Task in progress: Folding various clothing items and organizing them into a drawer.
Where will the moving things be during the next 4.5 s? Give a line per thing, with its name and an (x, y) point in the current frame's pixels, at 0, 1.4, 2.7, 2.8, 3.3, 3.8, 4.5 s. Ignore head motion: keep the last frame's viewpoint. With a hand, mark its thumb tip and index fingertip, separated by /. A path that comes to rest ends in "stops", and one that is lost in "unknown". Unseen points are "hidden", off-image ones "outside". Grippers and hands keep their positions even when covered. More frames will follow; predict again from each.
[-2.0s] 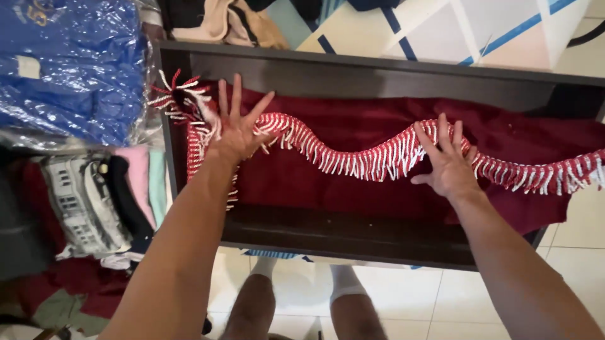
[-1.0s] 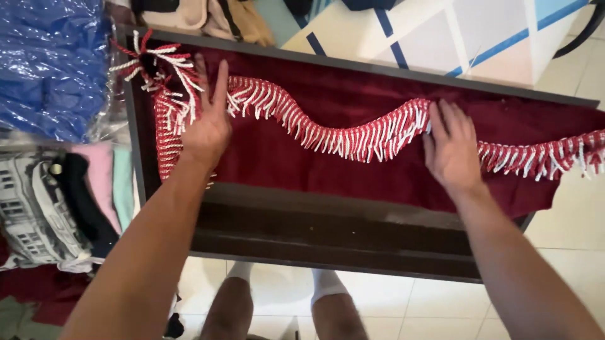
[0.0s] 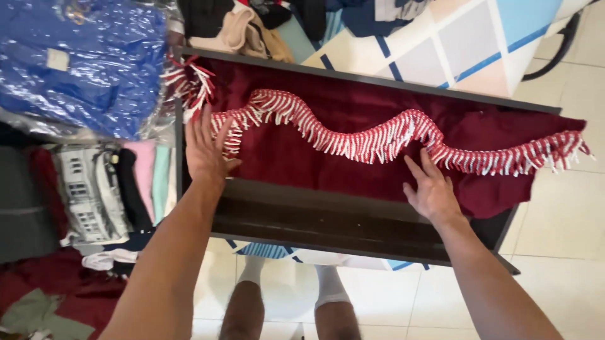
maroon fringed scarf: (364, 142) (386, 146) (354, 145) (346, 143) (355, 146) stops
left hand: (239, 163)/(228, 120) (542, 172)/(504, 154) (497, 181)/(484, 141) (491, 178)/(481, 140) (468, 197)/(489, 169) (486, 181)/(478, 173) (481, 183)/(472, 173)
right hand: (406, 187)/(405, 158) (552, 194)/(564, 182) (473, 207)/(478, 181) (464, 201)/(472, 182) (492, 217)/(504, 203) (494, 220)/(493, 203) (503, 209)/(504, 213)

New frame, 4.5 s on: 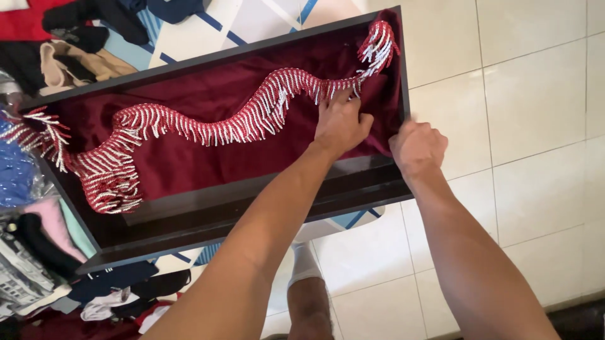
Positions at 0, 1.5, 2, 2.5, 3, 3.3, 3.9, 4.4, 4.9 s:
maroon fringed scarf: (227, 127) (225, 131) (232, 129) (227, 134) (223, 139) (227, 140) (228, 139) (225, 134) (214, 137)
left hand: (364, 116)/(359, 109) (261, 94)/(252, 78) (161, 115)/(144, 95) (128, 130)/(122, 109) (131, 135)/(119, 111) (129, 151)/(107, 130) (136, 145)/(102, 142) (140, 149)/(111, 122) (176, 163)/(160, 128)
right hand: (398, 134)/(407, 137) (299, 122)/(292, 94) (291, 135)/(276, 76) (282, 135)/(293, 74) (269, 106)/(281, 77) (288, 117)/(289, 76) (314, 128)/(323, 64) (302, 129)/(307, 79) (273, 149)/(270, 116)

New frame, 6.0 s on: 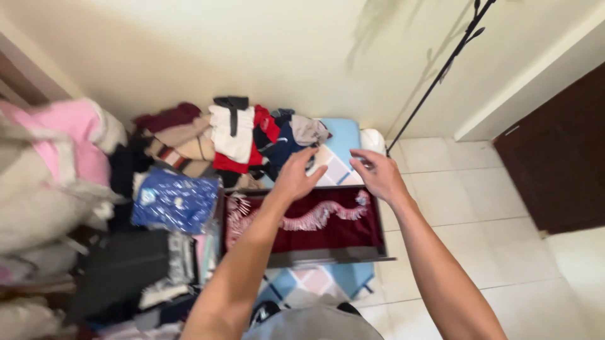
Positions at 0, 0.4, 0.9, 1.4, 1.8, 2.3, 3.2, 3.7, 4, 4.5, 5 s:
beige underwear: (308, 130) (308, 130) (308, 130) (308, 130) (308, 130) (305, 124) (356, 145) (415, 157) (441, 160) (428, 124) (437, 130)
left hand: (325, 168)/(317, 150) (361, 173)/(350, 157) (360, 156)/(348, 140) (332, 128)/(319, 121) (321, 144)/(311, 141) (322, 144)/(312, 143) (307, 152)/(302, 144) (370, 146)/(368, 129) (427, 151)/(406, 141) (421, 102)/(402, 97) (438, 116)/(421, 110)
right hand: (352, 162)/(350, 152) (399, 167)/(394, 156) (385, 141)/(381, 134) (350, 111)/(344, 106) (324, 133)/(319, 134) (316, 134)/(314, 130) (409, 119)/(400, 118) (462, 110)/(448, 108) (477, 126)/(462, 110) (432, 97)/(431, 86) (444, 102)/(437, 96)

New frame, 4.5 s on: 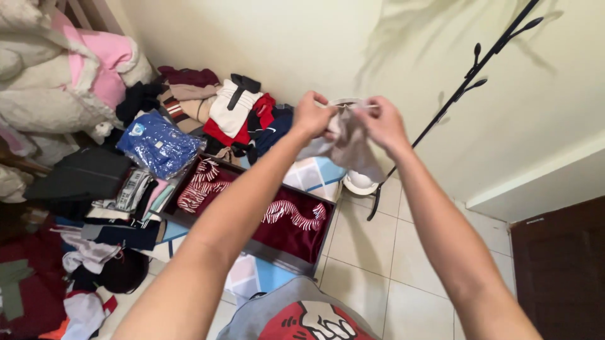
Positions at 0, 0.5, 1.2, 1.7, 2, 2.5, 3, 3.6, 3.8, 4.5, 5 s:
beige underwear: (346, 137) (342, 141) (305, 142) (288, 148) (304, 153) (307, 152) (294, 150) (328, 157) (322, 155) (306, 140) (309, 155)
left hand: (337, 110)/(325, 101) (338, 125)/(328, 115) (327, 107)/(329, 106) (313, 113)/(316, 111) (295, 126)/(300, 103) (297, 136)/(299, 128) (277, 127)/(296, 119) (308, 156)/(317, 117) (309, 158)/(320, 124) (285, 135)/(289, 129) (295, 164)/(296, 140)
right hand: (351, 110)/(362, 102) (356, 116)/(351, 108) (322, 152)/(331, 108) (300, 138)/(303, 110) (318, 132)/(320, 121) (315, 148)/(320, 127) (319, 129)/(319, 117) (328, 124)/(327, 118) (333, 140)/(333, 124) (318, 144)/(320, 132) (314, 128)/(322, 116)

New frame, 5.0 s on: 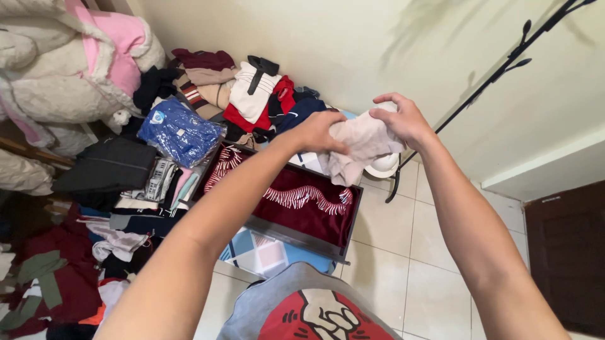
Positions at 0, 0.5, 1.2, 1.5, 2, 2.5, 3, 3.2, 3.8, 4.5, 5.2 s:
beige underwear: (364, 142) (355, 137) (351, 133) (334, 123) (340, 127) (350, 178) (341, 191) (337, 195) (344, 197) (340, 194) (332, 195)
left hand: (352, 152)/(349, 126) (332, 138)/(337, 130) (339, 136)/(332, 126) (328, 88)/(345, 110) (336, 133)/(333, 115) (351, 173)/(349, 162) (330, 193)/(329, 179) (330, 196)/(334, 177) (335, 195)/(337, 191) (331, 199)/(337, 188) (287, 157)/(287, 141)
right hand: (370, 113)/(375, 100) (369, 147)/(376, 144) (359, 122)/(378, 117) (343, 138)/(336, 135) (334, 138)/(341, 127) (359, 178)/(358, 179) (347, 190)/(347, 189) (343, 192)/(340, 185) (345, 194)/(346, 188) (344, 191)/(345, 184) (307, 144)/(305, 136)

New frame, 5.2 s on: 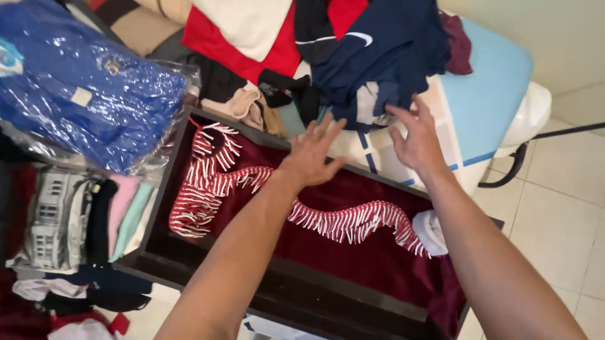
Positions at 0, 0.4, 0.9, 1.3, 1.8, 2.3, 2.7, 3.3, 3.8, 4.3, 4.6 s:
navy Nike garment: (383, 52) (383, 52) (383, 52) (371, 59) (255, 70) (252, 57) stops
slate blue underwear: hidden hidden hidden (400, 2) (400, 2) (400, 67) hidden hidden hidden hidden hidden
left hand: (345, 161)/(344, 120) (351, 161)/(339, 126) (348, 160)/(346, 124) (332, 169)/(312, 103) (238, 32)/outside (306, 152)/(307, 133) (486, 268)/(474, 203) unknown
right hand: (392, 128)/(388, 106) (401, 109)/(399, 108) (383, 132)/(381, 118) (346, 118)/(334, 118) (354, 126)/(347, 112) (393, 109)/(399, 105) outside unknown

